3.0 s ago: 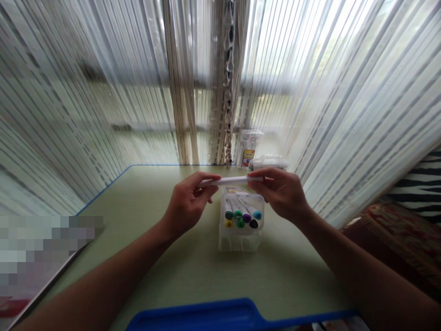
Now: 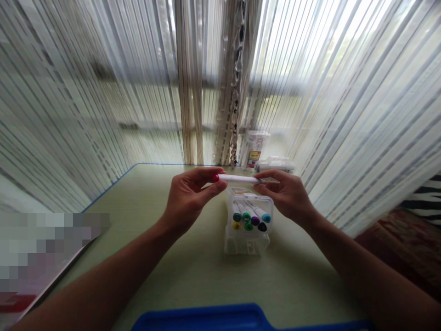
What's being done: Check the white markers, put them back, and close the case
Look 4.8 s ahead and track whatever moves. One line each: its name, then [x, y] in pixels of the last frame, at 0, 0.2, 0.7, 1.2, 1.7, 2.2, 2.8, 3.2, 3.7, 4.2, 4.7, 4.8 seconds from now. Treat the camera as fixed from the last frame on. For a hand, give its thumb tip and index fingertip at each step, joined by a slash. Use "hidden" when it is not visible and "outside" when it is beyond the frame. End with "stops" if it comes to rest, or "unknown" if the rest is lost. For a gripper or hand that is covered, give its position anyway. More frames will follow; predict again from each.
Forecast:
white marker with red ends: [238, 178] [240, 182] [235, 175] [235, 181] [237, 180] [241, 184] [242, 184] [241, 184] [242, 184] [245, 179] stops
left hand: [227, 187]/[223, 172] [230, 192]/[227, 176] [221, 175]/[215, 175] [229, 185]/[225, 179] [231, 189]/[231, 177] [239, 200]/[240, 180] [239, 198]/[239, 181] [238, 200]/[240, 181] [238, 197]/[240, 180] [236, 193]/[240, 174] [238, 198]/[242, 174] [236, 194]/[239, 173]
right hand: [253, 188]/[254, 181] [251, 189]/[253, 183] [257, 184]/[254, 177] [257, 181]/[254, 180] [257, 181]/[254, 179] [256, 180]/[252, 176] [257, 180]/[253, 176] [256, 180]/[252, 176] [259, 178]/[254, 174] [268, 173]/[262, 175] [273, 173]/[263, 174] [272, 174]/[263, 174]

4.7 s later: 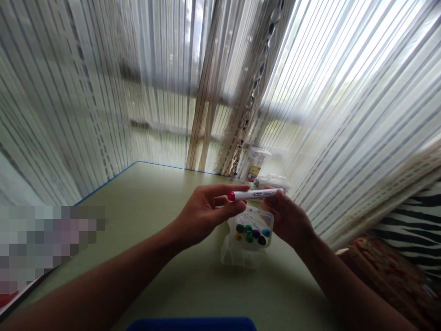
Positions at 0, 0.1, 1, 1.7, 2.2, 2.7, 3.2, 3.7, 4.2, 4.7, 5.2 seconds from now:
white marker with red ends: [256, 194] [254, 194] [245, 191] [251, 199] [250, 199] [249, 190] [250, 192] [251, 193] [251, 193] [247, 192] [246, 193]
left hand: [247, 210]/[251, 189] [245, 206]/[248, 187] [235, 193]/[232, 186] [248, 217]/[246, 198] [248, 217]/[245, 198] [235, 194]/[233, 186] [230, 193]/[225, 188] stops
right hand: [278, 191]/[266, 190] [277, 192]/[266, 190] [268, 195]/[266, 192] [266, 198]/[262, 195] [267, 197]/[264, 195] [270, 193]/[270, 193] [267, 200]/[268, 195] [267, 204]/[267, 194] [269, 201]/[267, 194] [266, 196]/[266, 194] [263, 196]/[262, 196]

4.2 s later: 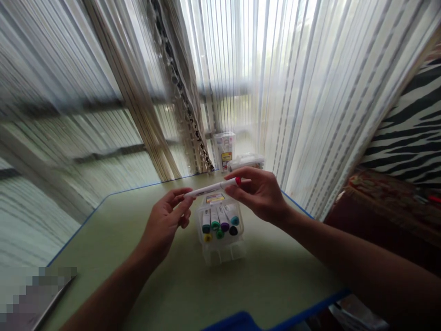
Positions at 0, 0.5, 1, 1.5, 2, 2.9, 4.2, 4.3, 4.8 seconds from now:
white marker with red ends: [212, 188] [209, 188] [208, 189] [208, 190] [207, 192] [217, 188] [204, 194] [202, 193] [181, 188]
left hand: [197, 197]/[193, 193] [193, 197]/[192, 193] [194, 198]/[192, 194] [193, 199]/[192, 195] [193, 199]/[191, 195] [200, 207]/[203, 196] [188, 206]/[188, 202] [187, 204]/[185, 201] [181, 199]/[185, 199]

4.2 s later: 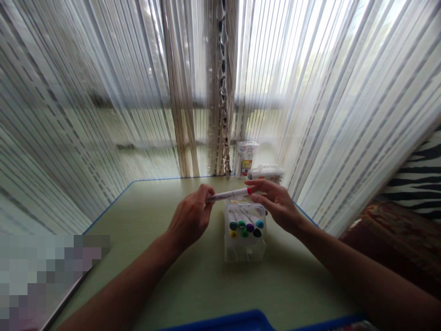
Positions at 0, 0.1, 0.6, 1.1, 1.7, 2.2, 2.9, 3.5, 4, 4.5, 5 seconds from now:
white marker with red ends: [229, 194] [228, 192] [213, 184] [197, 184] [203, 179] [224, 165] [225, 163] [227, 162] [247, 190] [238, 208] [240, 209]
left hand: [213, 202]/[214, 199] [212, 199]/[211, 197] [213, 194]/[214, 195] [206, 192]/[208, 191] [200, 178]/[215, 191] [210, 185]/[223, 192] [212, 188]/[223, 190] [207, 182]/[213, 186] [212, 192]/[216, 193] [215, 205]/[219, 204] [212, 205]/[217, 204]
right hand: [250, 197]/[246, 186] [250, 197]/[245, 186] [248, 195]/[245, 188] [253, 191]/[248, 187] [201, 169]/[198, 152] [217, 138]/[226, 146] [226, 144]/[236, 151] [233, 160]/[229, 155] [256, 202]/[250, 195] [283, 240]/[270, 236] [292, 247]/[265, 243]

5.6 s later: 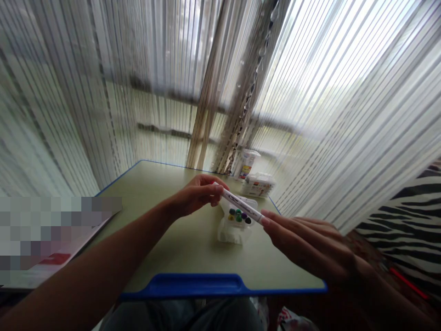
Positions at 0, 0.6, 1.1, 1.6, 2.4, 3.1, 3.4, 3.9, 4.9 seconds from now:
white marker with red ends: [242, 204] [255, 208] [284, 219] [262, 213] [241, 209] stops
left hand: [224, 189]/[227, 192] [220, 181]/[224, 187] [219, 179]/[222, 181] [220, 182]/[223, 181] [223, 186]/[226, 186] [222, 193]/[222, 196] [222, 197]/[221, 199] [220, 203]/[217, 209] [213, 200]/[203, 204]
right hand: [284, 240]/[263, 224] [293, 240]/[285, 224] [322, 245]/[315, 234] [281, 225]/[276, 222] [244, 212]/[241, 210] [261, 176]/[254, 180] [250, 185]/[246, 190] [249, 185]/[244, 191] [248, 187]/[243, 194]

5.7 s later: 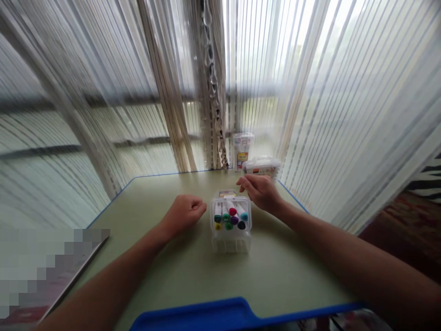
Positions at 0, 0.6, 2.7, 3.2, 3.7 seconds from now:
white marker with red ends: [232, 208] [232, 208] [232, 208] [234, 196] [235, 181]
clear plastic marker case with hinged lid: [231, 221] [231, 221] [231, 222] [232, 215] [226, 203]
right hand: [241, 178]/[239, 190] [241, 177]/[237, 188] [243, 205]/[222, 194] [243, 189]/[226, 184] unknown

